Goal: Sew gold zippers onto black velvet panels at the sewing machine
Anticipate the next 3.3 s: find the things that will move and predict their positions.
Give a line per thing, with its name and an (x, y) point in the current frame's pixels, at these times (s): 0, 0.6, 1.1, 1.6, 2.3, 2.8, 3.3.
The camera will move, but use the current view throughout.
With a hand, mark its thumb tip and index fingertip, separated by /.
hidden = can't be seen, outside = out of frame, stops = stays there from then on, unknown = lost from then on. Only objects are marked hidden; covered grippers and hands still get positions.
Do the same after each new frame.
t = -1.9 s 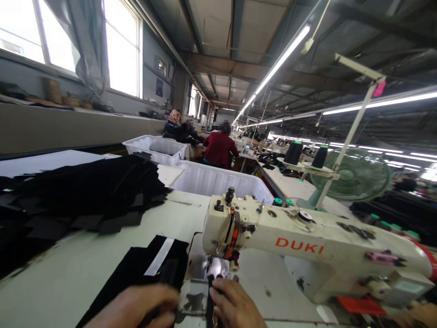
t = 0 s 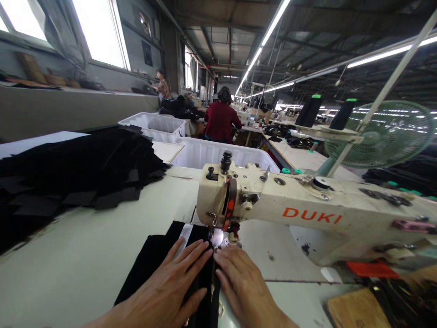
black velvet panel with pocket trim and white label: (164, 282) (168, 270) (170, 265) (173, 265) (175, 265) (157, 303) (152, 307)
gold zipper on black tape: (214, 284) (213, 274) (212, 271) (214, 272) (213, 271) outside outside
left hand: (203, 290)/(217, 254) (198, 280)/(216, 247) (198, 276)/(214, 245) (200, 271)/(215, 242) (200, 271)/(215, 242) unknown
right hand: (219, 272)/(210, 257) (214, 256)/(210, 244) (215, 253)/(212, 240) (221, 255)/(212, 239) (227, 259)/(210, 242) (236, 273)/(223, 263) outside

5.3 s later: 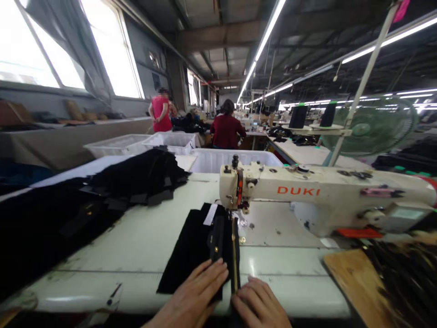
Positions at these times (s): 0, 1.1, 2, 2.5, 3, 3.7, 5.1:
black velvet panel with pocket trim and white label: (197, 251) (199, 255) (200, 237) (201, 227) (201, 230) (200, 230) (202, 216)
gold zipper on black tape: hidden (235, 260) (234, 242) (233, 240) (235, 251) (232, 253) (231, 232)
left hand: (215, 295)/(231, 276) outside/(238, 280) unknown

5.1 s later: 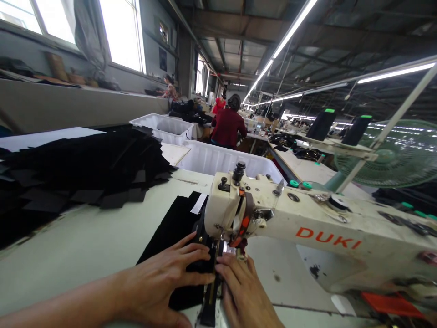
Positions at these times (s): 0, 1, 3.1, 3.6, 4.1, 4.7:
black velvet panel with pocket trim and white label: (176, 237) (180, 220) hidden hidden (257, 313) (257, 291)
gold zipper on black tape: (213, 278) (215, 255) hidden hidden (212, 300) (212, 297)
plain black velvet panel: hidden hidden (16, 210) (88, 259) (154, 306) (165, 284)
left hand: outside/(220, 280) (197, 303)/(219, 256) (100, 173)/(91, 185) unknown
right hand: (229, 283)/(212, 266) (232, 282)/(217, 256) unknown

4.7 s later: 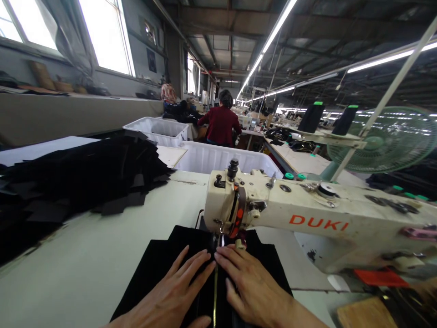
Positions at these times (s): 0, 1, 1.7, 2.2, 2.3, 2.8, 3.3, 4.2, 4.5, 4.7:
black velvet panel with pocket trim and white label: (258, 278) (257, 269) (255, 269) (256, 269) (257, 268) (257, 268) (263, 307) (270, 320) (267, 322) (264, 316)
gold zipper on black tape: (216, 287) (216, 275) (216, 274) (215, 276) (216, 275) (218, 279) (221, 301) (218, 321) (218, 317) (216, 313)
plain black velvet panel: (171, 278) (176, 264) (176, 264) (176, 265) (177, 264) (178, 267) (165, 305) (158, 316) (159, 312) (157, 312)
left hand: (201, 307)/(220, 263) (198, 289)/(222, 264) (189, 278)/(219, 264) (197, 293)/(221, 262) (200, 295)/(222, 256) (203, 295)/(222, 251) (210, 298)/(221, 257) outside outside outside
right hand: (230, 282)/(214, 257) (226, 279)/(213, 263) (224, 280)/(214, 264) (223, 276)/(215, 263) (223, 272)/(214, 258) (230, 263)/(215, 251) (235, 273)/(218, 255) outside outside outside

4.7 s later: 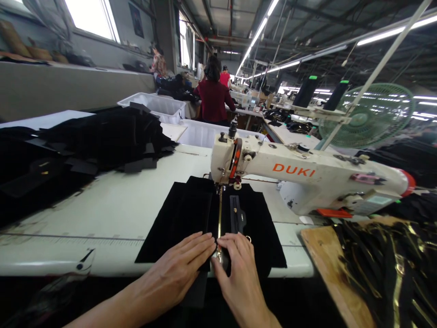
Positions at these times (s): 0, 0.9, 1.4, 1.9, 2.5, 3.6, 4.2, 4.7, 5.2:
black velvet panel with pocket trim and white label: (251, 226) (250, 226) (250, 226) (248, 212) (248, 202) (248, 196) (248, 198) (248, 199) (247, 194)
gold zipper on black tape: (220, 226) (220, 225) (219, 221) (219, 207) (219, 197) (221, 194) (220, 193) stops
plain black velvet panel: (181, 223) (180, 226) (181, 224) (185, 207) (191, 191) (191, 185) (192, 184) (191, 184) (192, 179)
left hand: (191, 263)/(221, 248) (188, 267)/(220, 249) (196, 267)/(223, 248) (201, 241)/(220, 227) (205, 219)/(220, 206) (208, 209)/(221, 199) (206, 204)/(218, 198) (205, 207)/(221, 199) (206, 201)/(222, 192)
right hand: (222, 257)/(216, 243) (221, 250)/(216, 252) (219, 247)/(215, 249) (219, 224)/(218, 229) (221, 210)/(217, 209) (226, 192)/(225, 190) (222, 200)/(219, 201) (222, 200)/(218, 199) (223, 198)/(218, 197)

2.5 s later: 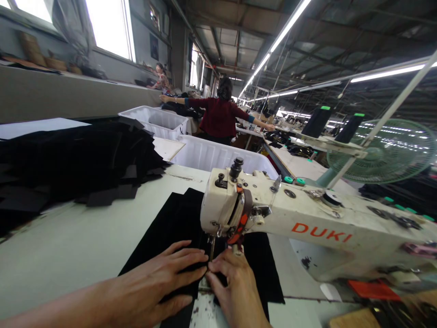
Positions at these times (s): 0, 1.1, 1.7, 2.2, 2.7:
black velvet panel with pocket trim and white label: (251, 264) (251, 249) (251, 255) (252, 256) (251, 250)
gold zipper on black tape: (212, 251) (215, 241) (213, 242) (214, 241) (214, 239)
plain black velvet panel: (171, 246) (174, 232) (175, 231) (174, 231) (177, 223)
left hand: (186, 301)/(211, 275) (193, 275)/(213, 257) (192, 266)/(210, 254) (190, 271)/(214, 257) (193, 260)/(216, 247)
right hand: (212, 273)/(207, 276) (221, 239)/(221, 235) (215, 254)/(210, 256) (214, 254)/(210, 254) (217, 253)/(210, 251)

